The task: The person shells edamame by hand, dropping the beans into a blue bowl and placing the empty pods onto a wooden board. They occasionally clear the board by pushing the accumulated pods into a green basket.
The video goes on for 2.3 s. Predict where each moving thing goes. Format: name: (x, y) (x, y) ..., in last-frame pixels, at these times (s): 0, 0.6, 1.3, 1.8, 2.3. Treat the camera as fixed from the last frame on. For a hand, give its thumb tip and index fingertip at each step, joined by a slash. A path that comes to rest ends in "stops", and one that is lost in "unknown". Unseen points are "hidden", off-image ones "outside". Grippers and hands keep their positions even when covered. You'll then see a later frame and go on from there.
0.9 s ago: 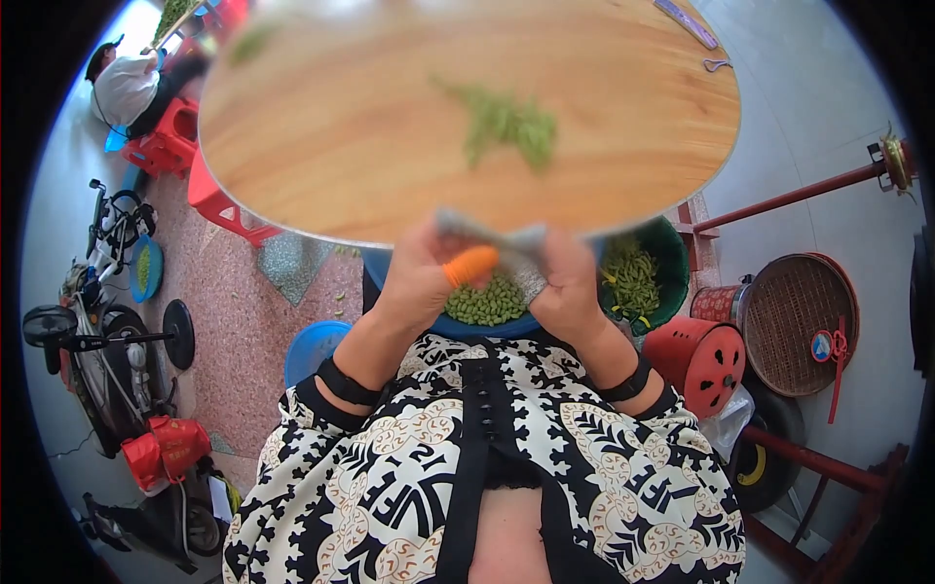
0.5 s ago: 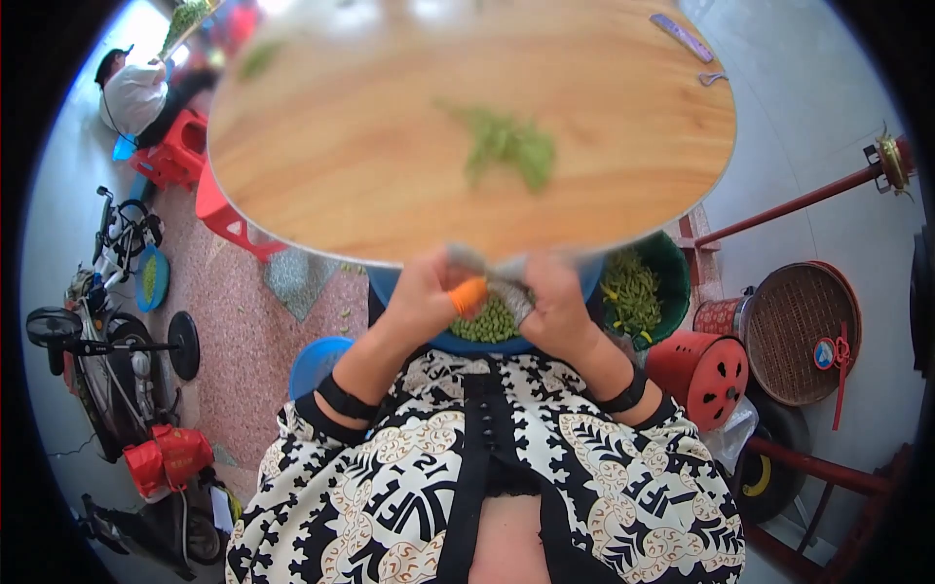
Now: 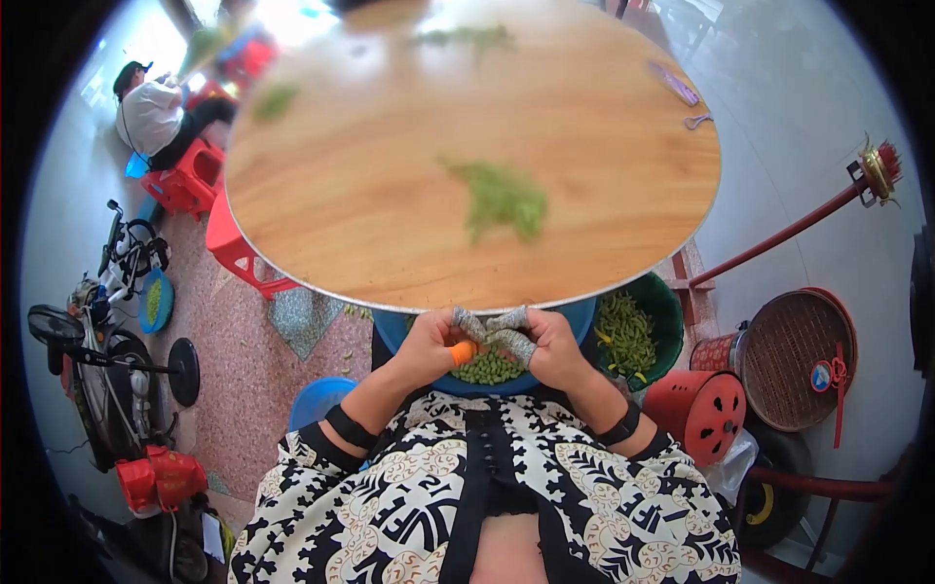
green edamame pod: hidden hidden (524, 257) (517, 289) (514, 301)
left hand: (477, 343)/(481, 334) (542, 252)/(529, 237) (526, 267)/(519, 241) (502, 309)/(505, 309) (504, 320)/(505, 319)
right hand: (500, 337)/(494, 330) (656, 341)/(654, 329) (524, 287)/(520, 259) (542, 303)/(528, 293) (526, 313)/(519, 308)

